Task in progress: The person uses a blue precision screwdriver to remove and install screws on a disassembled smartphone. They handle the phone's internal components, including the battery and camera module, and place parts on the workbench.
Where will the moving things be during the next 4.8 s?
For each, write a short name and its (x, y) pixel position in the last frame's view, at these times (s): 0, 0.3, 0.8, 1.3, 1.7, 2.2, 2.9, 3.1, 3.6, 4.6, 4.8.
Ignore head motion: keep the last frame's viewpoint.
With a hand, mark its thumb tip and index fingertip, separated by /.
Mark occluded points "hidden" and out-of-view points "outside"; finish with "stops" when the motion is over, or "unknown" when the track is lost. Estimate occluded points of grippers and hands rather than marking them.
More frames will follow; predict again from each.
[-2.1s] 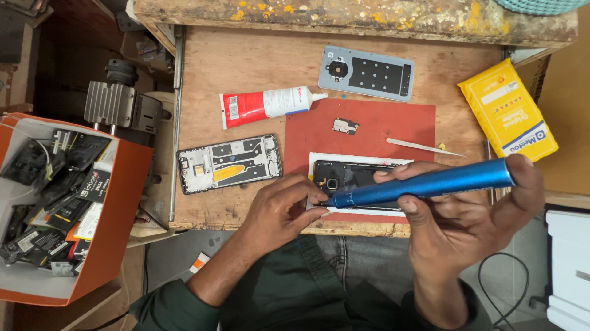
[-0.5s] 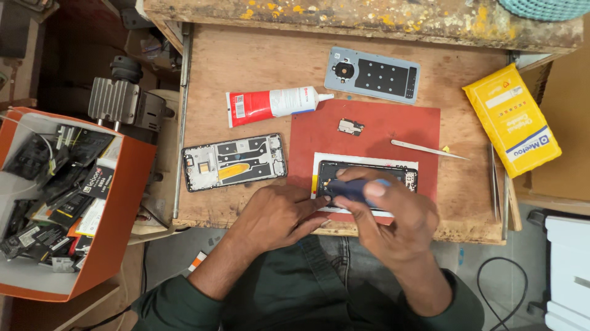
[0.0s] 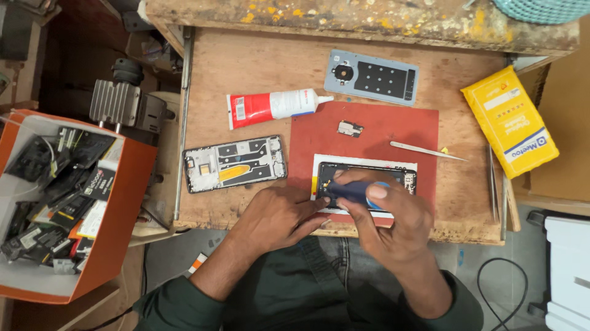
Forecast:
blue precision screwdriver: (356, 192) (474, 171) (472, 167) (545, 161) (524, 160) (417, 152) (414, 156) (412, 157) (387, 167) (366, 178) (368, 176)
left hand: (324, 223)/(323, 202) (328, 222)/(331, 192) (337, 220)/(341, 175) (341, 117)/(338, 114) (351, 134)/(350, 117) (323, 192)/(311, 185) (324, 194)/(318, 188) (324, 195)/(316, 190) (326, 199)/(317, 191) (308, 185)/(316, 171) (309, 186)/(317, 171)
right hand: (342, 197)/(373, 183) (465, 169)/(516, 132) (470, 160)/(491, 125) (561, 171)/outside (562, 154)/(572, 146) (417, 154)/(509, 123) (408, 162)/(492, 130) (403, 164)/(484, 129) (378, 177)/(439, 139) (354, 187)/(385, 164) (351, 185)/(385, 161)

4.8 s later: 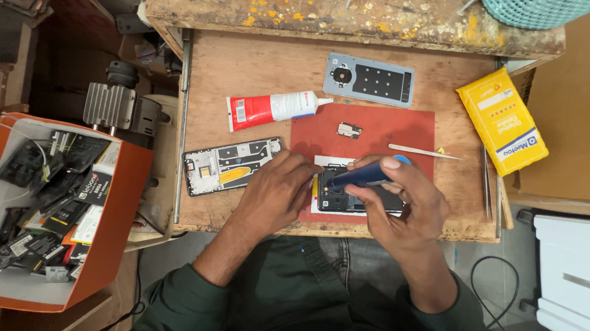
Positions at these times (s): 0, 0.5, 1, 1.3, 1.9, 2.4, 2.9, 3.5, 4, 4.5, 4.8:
blue precision screwdriver: (367, 175) (361, 177) (443, 165) (466, 176) (475, 164) (477, 169) stops
left hand: (309, 185)/(317, 170) (307, 191)/(319, 170) (313, 188)/(323, 171) (340, 220)/(348, 175) (345, 215)/(363, 183) (358, 223)/(360, 176) (352, 199)/(343, 193) (369, 230)/(372, 205) (361, 226)/(369, 205) (355, 215)/(386, 193) (365, 226)/(409, 181)
right hand: (353, 183)/(388, 158) (346, 185)/(380, 161) (423, 176)/(509, 130) (463, 164)/(486, 120) (466, 139)/(472, 128) (384, 219)/(390, 182) (381, 226)/(386, 191) (378, 227)/(387, 197) (379, 239)/(389, 202) (385, 228)/(389, 200) (387, 219)/(385, 199)

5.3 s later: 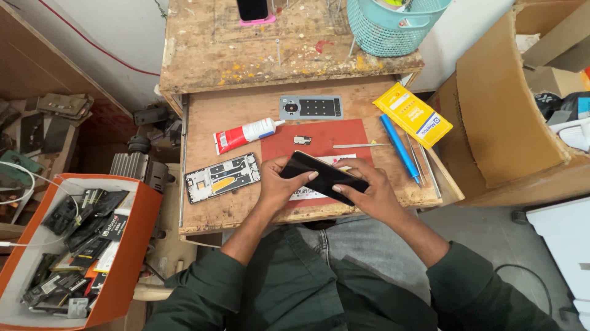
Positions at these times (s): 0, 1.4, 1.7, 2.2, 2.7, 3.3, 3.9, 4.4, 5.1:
left hand: (313, 175)/(311, 168) (309, 186)/(301, 185) (309, 187)/(302, 184) (308, 186)/(301, 184) (309, 186)/(302, 185) (308, 186)/(301, 185) (308, 187)/(302, 185) (307, 187)/(301, 184) (310, 180)/(305, 170)
right hand: (336, 189)/(337, 164) (351, 195)/(331, 185) (350, 195)/(330, 185) (350, 194)/(330, 185) (351, 197)/(329, 187) (349, 196)/(329, 187) (350, 195)/(329, 186) (349, 195)/(328, 186) (338, 193)/(333, 165)

